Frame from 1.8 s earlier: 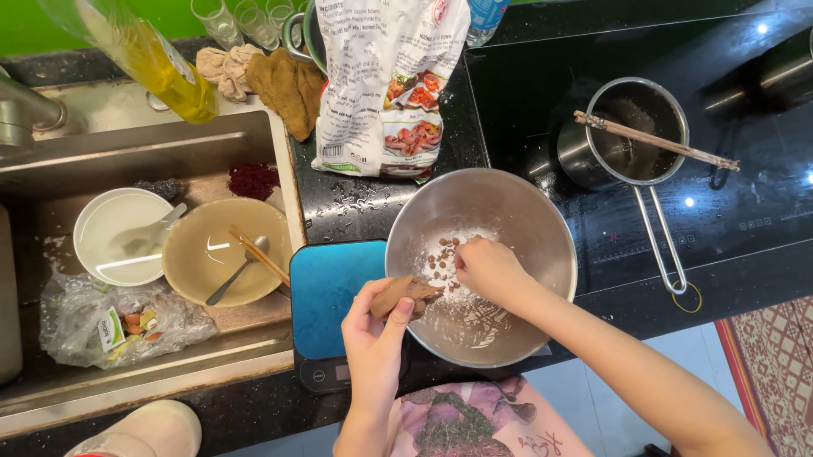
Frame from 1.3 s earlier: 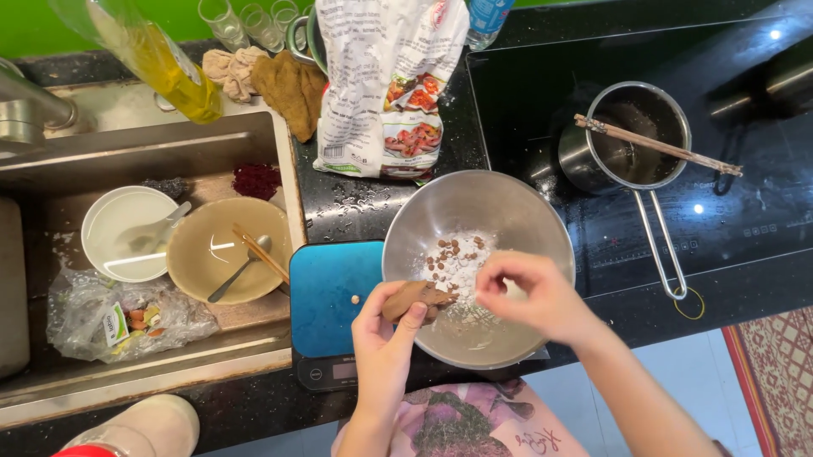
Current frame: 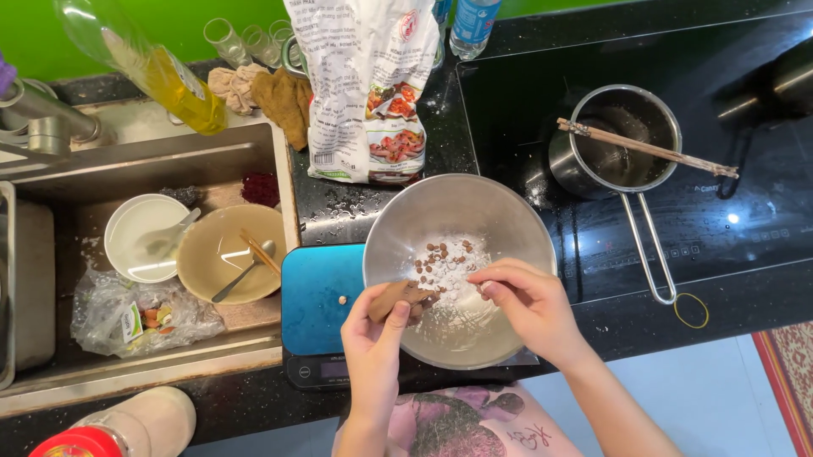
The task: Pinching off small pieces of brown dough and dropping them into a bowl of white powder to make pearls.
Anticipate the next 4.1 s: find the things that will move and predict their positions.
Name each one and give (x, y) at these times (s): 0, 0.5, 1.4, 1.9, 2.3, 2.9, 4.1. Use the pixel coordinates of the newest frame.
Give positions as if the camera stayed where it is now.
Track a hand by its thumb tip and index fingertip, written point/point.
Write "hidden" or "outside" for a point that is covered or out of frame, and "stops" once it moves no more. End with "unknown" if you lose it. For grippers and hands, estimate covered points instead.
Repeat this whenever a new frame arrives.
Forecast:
right hand: (486, 289)/(474, 281) (470, 298)/(465, 287) (477, 290)/(464, 278) (482, 285)/(463, 284) (482, 287)/(474, 295) (504, 274)/(497, 310) (486, 321)/(479, 321)

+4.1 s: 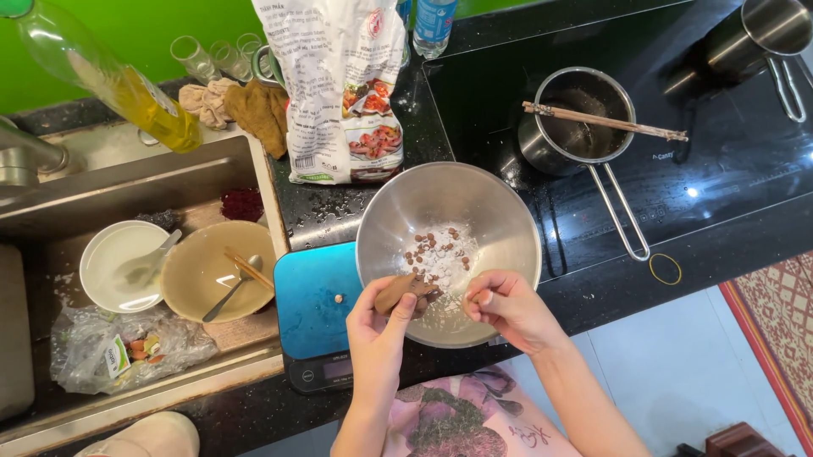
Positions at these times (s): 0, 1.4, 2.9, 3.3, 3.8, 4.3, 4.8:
lump of brown dough: (403, 293) (396, 281) (413, 286) (381, 284) (378, 295) (363, 311) (374, 316)
left hand: (411, 295)/(408, 281) (404, 281)/(396, 269) (417, 285)/(415, 274) (388, 284)/(386, 271) (375, 293)/(378, 281) (360, 308)/(364, 295) (373, 315)/(376, 299)
right hand: (481, 295)/(474, 297) (477, 260)/(467, 263) (454, 293)/(456, 280) (494, 265)/(482, 285) (473, 282)/(460, 276) (469, 283)/(459, 272) (476, 287)/(473, 283)

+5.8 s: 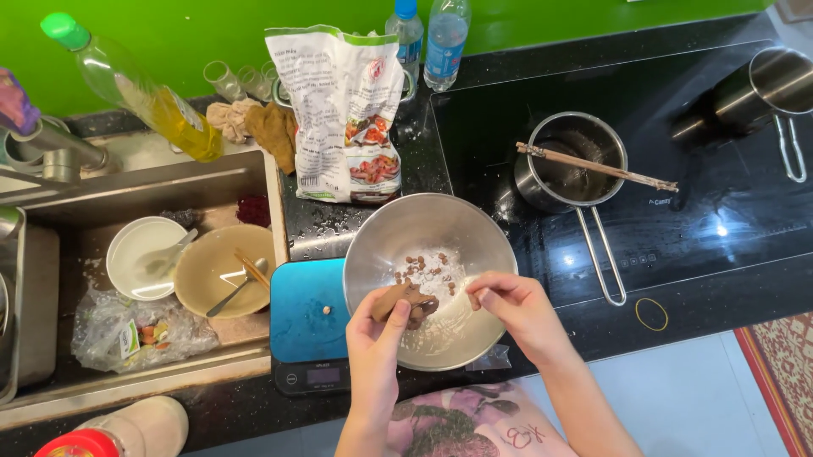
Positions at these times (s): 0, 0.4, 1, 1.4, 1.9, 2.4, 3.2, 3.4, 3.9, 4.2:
lump of brown dough: (404, 305) (424, 295) (402, 296) (396, 300) (399, 308) (403, 302) (412, 295) (416, 297) (422, 298) (404, 295)
left hand: (404, 303)/(405, 288) (406, 305)/(415, 283) (392, 299)/(400, 278) (387, 305)/(396, 286) (391, 317)/(395, 298) (396, 309)/(400, 290) (405, 302)/(406, 283) (411, 303)/(415, 282) (416, 304)/(418, 284) (399, 299)/(402, 279)
right hand: (478, 297)/(470, 294) (464, 292)/(451, 272) (476, 302)/(474, 295) (497, 282)/(488, 310) (480, 280)/(468, 285) (480, 282)/(472, 281) (445, 296)/(442, 267) (453, 310)/(445, 280) (473, 293)/(471, 289) (485, 282)/(479, 281)

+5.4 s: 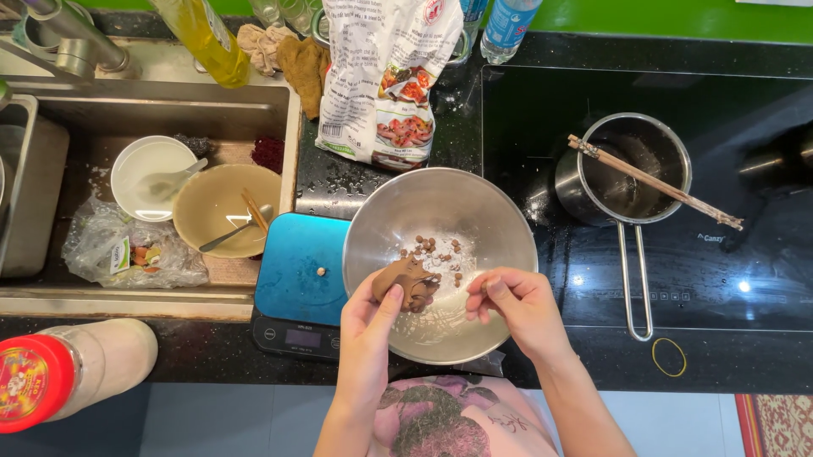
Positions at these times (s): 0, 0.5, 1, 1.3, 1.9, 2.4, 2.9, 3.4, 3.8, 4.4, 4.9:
lump of brown dough: (405, 284) (405, 282) (401, 281) (403, 282) (411, 283) (434, 289) (466, 298) (479, 298) (469, 292) (461, 293) (481, 277)
left hand: (398, 287)/(410, 268) (398, 285)/(410, 267) (395, 285)/(406, 266) (396, 285)/(407, 267) (405, 287)/(414, 269) (442, 316)/(427, 279) (442, 318)/(428, 282) (464, 330)/(454, 295) (448, 314)/(446, 294) (413, 299)/(410, 291) (411, 304)/(408, 293)
right hand: (490, 281)/(472, 290) (493, 290)/(477, 298) (490, 281)/(472, 296) (477, 297)/(468, 289) (477, 295)/(469, 286) (489, 281)/(473, 248) (468, 338)/(457, 272) (477, 324)/(468, 281) (463, 319)/(455, 279) (456, 316)/(453, 278) (478, 297)/(479, 262)

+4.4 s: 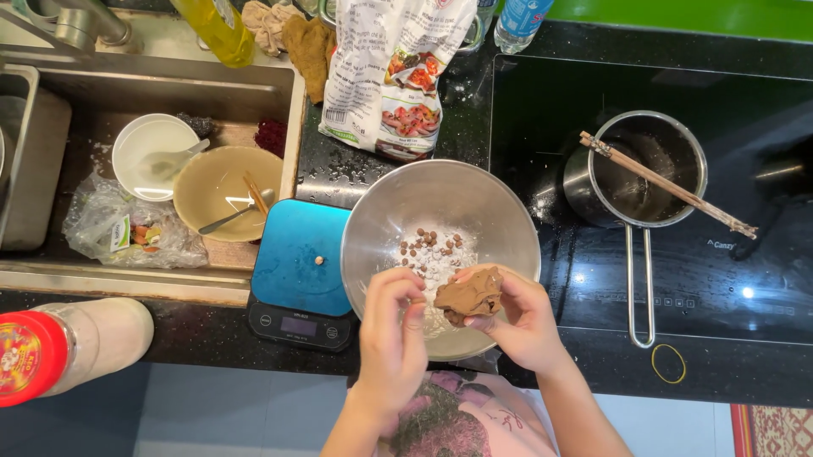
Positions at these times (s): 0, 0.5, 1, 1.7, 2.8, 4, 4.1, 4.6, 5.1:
lump of brown dough: (470, 296) (491, 279) (496, 271) (491, 271) (489, 270) (489, 270) (488, 272) (472, 287) (482, 284)
left hand: (421, 301)/(418, 294) (419, 306)/(416, 295) (412, 289)/(420, 276) (424, 308)/(421, 296) (428, 316)/(429, 305) (410, 293)/(413, 255) (434, 301)/(417, 257) (441, 301)/(439, 289) (415, 286)/(411, 281)
right hand: (465, 320)/(463, 280) (488, 300)/(490, 263) (492, 289)/(492, 257) (488, 289)/(488, 257) (486, 290)/(486, 256) (485, 289)/(485, 257) (484, 291)/(483, 260) (473, 306)/(466, 278) (481, 301)/(476, 272)

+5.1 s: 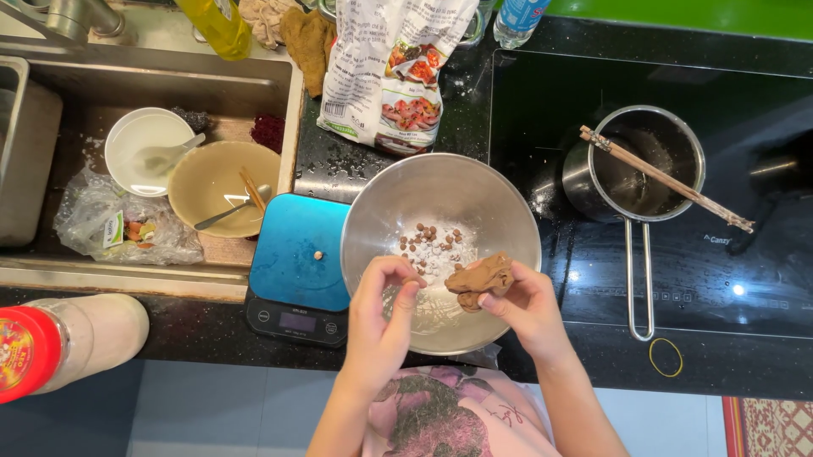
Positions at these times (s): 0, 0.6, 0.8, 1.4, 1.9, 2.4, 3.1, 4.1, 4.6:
lump of brown dough: (481, 281) (489, 270) (489, 270) (489, 271) (493, 277) (489, 252) (487, 259) (484, 280) (496, 280)
left hand: (416, 283)/(412, 278) (422, 293)/(423, 278) (418, 292)/(424, 280) (413, 290)/(409, 285) (374, 277)/(381, 263) (424, 254)/(419, 241) (422, 256)/(414, 243) (450, 278)/(457, 266) (375, 246)/(389, 238)
right hand: (481, 298)/(475, 268) (489, 286)/(483, 261) (489, 285)/(483, 260) (489, 286)/(483, 262) (494, 291)/(489, 266) (475, 271)/(494, 246) (475, 279)/(488, 255) (481, 298)/(481, 270) (488, 295)/(495, 275)

